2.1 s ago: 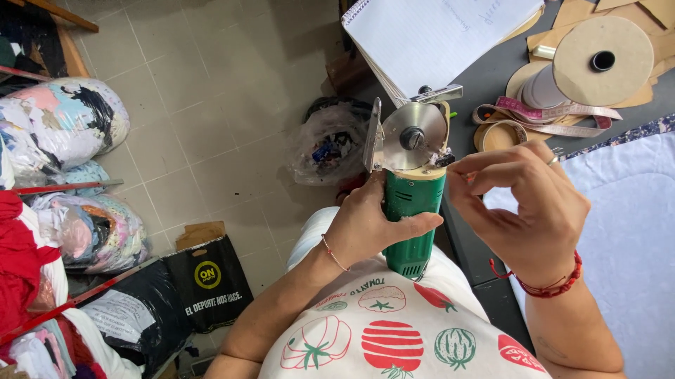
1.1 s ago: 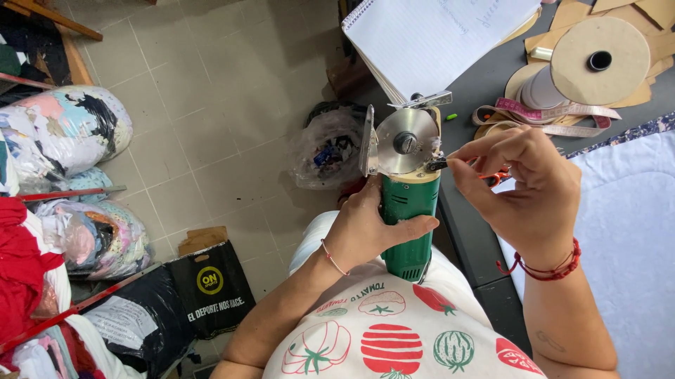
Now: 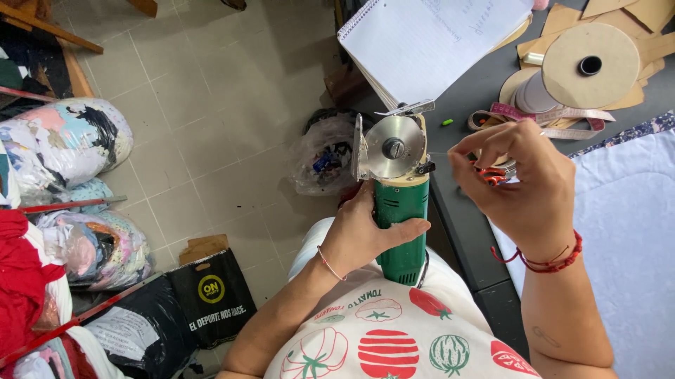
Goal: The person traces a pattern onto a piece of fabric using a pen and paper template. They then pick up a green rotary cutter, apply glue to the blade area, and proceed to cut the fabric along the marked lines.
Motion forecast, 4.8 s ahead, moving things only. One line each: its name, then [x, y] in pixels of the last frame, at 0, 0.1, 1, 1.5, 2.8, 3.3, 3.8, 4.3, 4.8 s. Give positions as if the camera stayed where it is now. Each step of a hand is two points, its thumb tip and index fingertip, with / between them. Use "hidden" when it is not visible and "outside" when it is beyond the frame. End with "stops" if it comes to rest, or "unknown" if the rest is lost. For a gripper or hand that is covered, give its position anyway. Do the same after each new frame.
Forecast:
green rotary fabric cutter: [401, 194] [402, 194] [385, 205] [386, 208] [382, 212] [383, 207] stops
thin metal pin: [440, 154] [447, 150] [414, 188] [394, 204] [392, 210] [390, 206] [383, 206] [382, 202] [382, 199]
left hand: [423, 224]/[396, 182] [424, 224]/[396, 182] [362, 184]/[407, 185] [347, 189]/[413, 184] [361, 208]/[398, 196] [368, 203]/[398, 196] [358, 200]/[396, 194] stops
right hand: [457, 151]/[490, 169] [470, 145]/[498, 161] [426, 194]/[449, 186] [402, 209]/[437, 214] [399, 216]/[431, 228] [397, 209]/[428, 227] [392, 207]/[415, 226] [391, 202]/[419, 223] [391, 201]/[415, 222]

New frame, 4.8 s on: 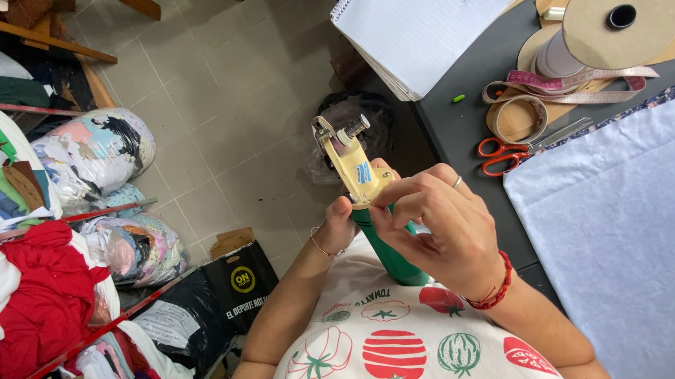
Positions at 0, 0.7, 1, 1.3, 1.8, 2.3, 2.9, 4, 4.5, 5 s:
green rotary fabric cutter: [372, 204] [373, 202] [375, 201] [380, 199] [395, 189] [406, 185] [412, 181] [409, 184] stops
thin metal pin: [365, 203] [370, 192] [368, 190] [376, 193] [425, 165] [453, 129] [435, 119] [388, 178] [408, 178] [406, 172]
left hand: [348, 201]/[389, 189] [348, 197]/[391, 181] [351, 196]/[389, 175] [359, 193]/[394, 171] [423, 205]/[420, 182] [442, 205]/[402, 164] [448, 202]/[408, 166] [445, 207]/[394, 195] [434, 209]/[392, 185] [434, 207]/[390, 184]
right hand: [376, 204]/[402, 227] [378, 195]/[411, 217] [376, 191]/[410, 216] [383, 192]/[416, 214] [444, 166]/[488, 176] [475, 136]/[522, 143] [450, 119]/[487, 153] [407, 181]/[438, 194] [429, 178]/[454, 198] [423, 173]/[454, 191]

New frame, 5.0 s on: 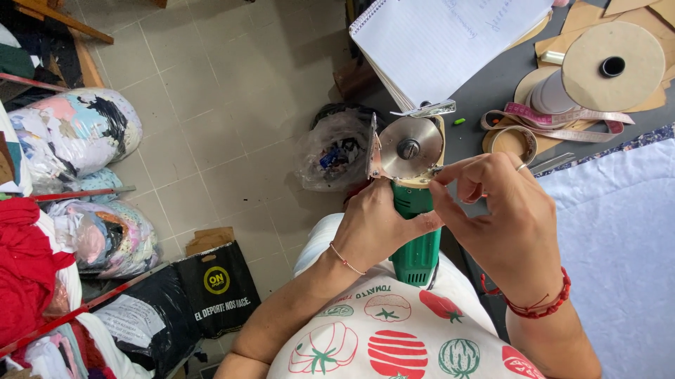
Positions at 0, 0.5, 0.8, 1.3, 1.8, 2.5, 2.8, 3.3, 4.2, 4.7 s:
thin metal pin: [426, 179] [423, 177] [418, 182] [419, 180] [389, 187] [417, 187] [408, 186] [413, 186] [448, 166] [456, 159]
left hand: [442, 217]/[398, 192] [441, 217]/[397, 194] [439, 220]/[397, 195] [438, 220]/[397, 195] [433, 217]/[391, 208] [436, 220]/[395, 194] [439, 219]/[393, 202] [436, 221]/[393, 199] [448, 221]/[397, 196] [452, 221]/[402, 194]
right hand: [441, 182]/[471, 200] [438, 178]/[472, 201] [435, 182]/[471, 206] [434, 182]/[464, 203] [406, 191]/[442, 215] [431, 189]/[464, 214] [424, 188]/[453, 215] [427, 187]/[464, 210] [462, 170]/[491, 212] [476, 161]/[502, 194]

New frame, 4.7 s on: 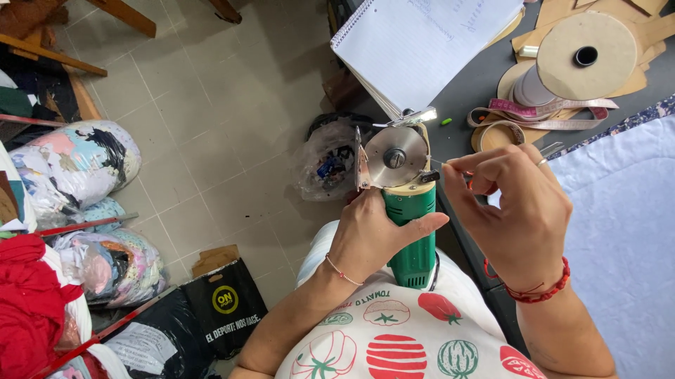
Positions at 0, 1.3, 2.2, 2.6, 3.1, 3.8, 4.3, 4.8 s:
green rotary fabric cutter: [407, 200] [414, 195] [414, 195] [410, 193] [410, 193] [409, 194] [385, 200] hidden
thin metal pin: [436, 161] [447, 152] [444, 138] [441, 146] [449, 123] [460, 120] hidden hidden
left hand: [440, 221]/[392, 198] [447, 215]/[394, 191] [448, 215]/[393, 196] [445, 210]/[398, 191] [444, 209]/[397, 192] [447, 204]/[394, 191] [406, 199]/[383, 160] unknown
right hand: [455, 161]/[482, 191] [466, 155]/[499, 185] [456, 144]/[503, 176] [458, 150]/[496, 188] [460, 134]/[499, 179] [465, 125]/[491, 161] outside outside

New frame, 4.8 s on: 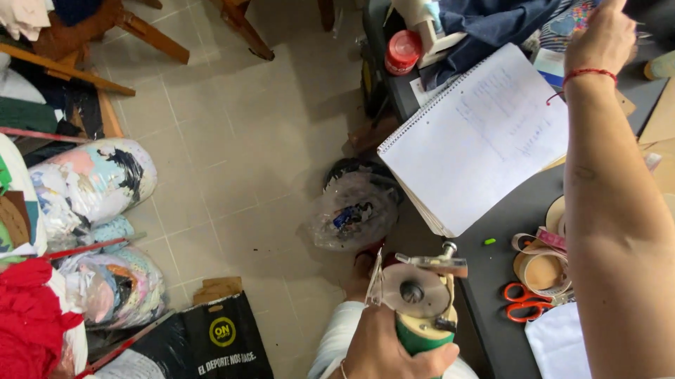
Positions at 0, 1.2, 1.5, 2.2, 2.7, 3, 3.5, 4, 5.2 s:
green rotary fabric cutter: hidden [492, 377] outside [488, 357] [454, 320] [425, 266] [500, 311] [508, 350] [506, 353]
small squeeze bottle with black nozzle: [661, 66] [661, 66] [661, 66] [661, 66] [661, 66] outside outside outside outside
right hand: [600, 35]/[598, 18] outside outside [554, 370]/[576, 371] outside [667, 61]/outside outside outside outside

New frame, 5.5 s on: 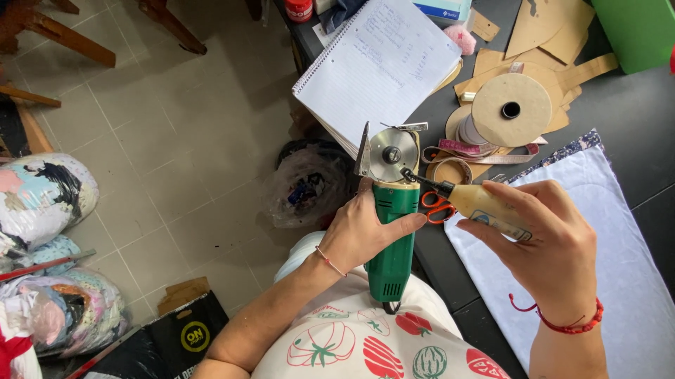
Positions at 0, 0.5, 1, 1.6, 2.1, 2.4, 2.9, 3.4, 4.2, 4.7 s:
green rotary fabric cutter: [395, 208] [395, 209] [386, 207] [368, 205] [361, 216] [396, 210] [402, 226] [395, 225] [402, 238] [405, 242]
small squeeze bottle with black nozzle: [486, 208] [486, 209] [491, 193] [433, 113] stops
left hand: [422, 218]/[390, 186] [422, 217]/[392, 186] [414, 210]/[376, 180] [397, 213]/[365, 192] [396, 217]/[370, 201] [417, 224]/[412, 205] [418, 271]/[387, 231] [414, 275]/[387, 227] [413, 288]/[392, 235] [415, 292]/[391, 237]
right hand: [462, 223]/[488, 185] [463, 222]/[489, 185] [485, 201]/[500, 177] [425, 116]/[445, 102] [440, 167]/[441, 155] [369, 268]/[360, 257] [366, 282]/[376, 272] [434, 281]/[423, 249] [498, 238]/[449, 175] [496, 243]/[455, 187]

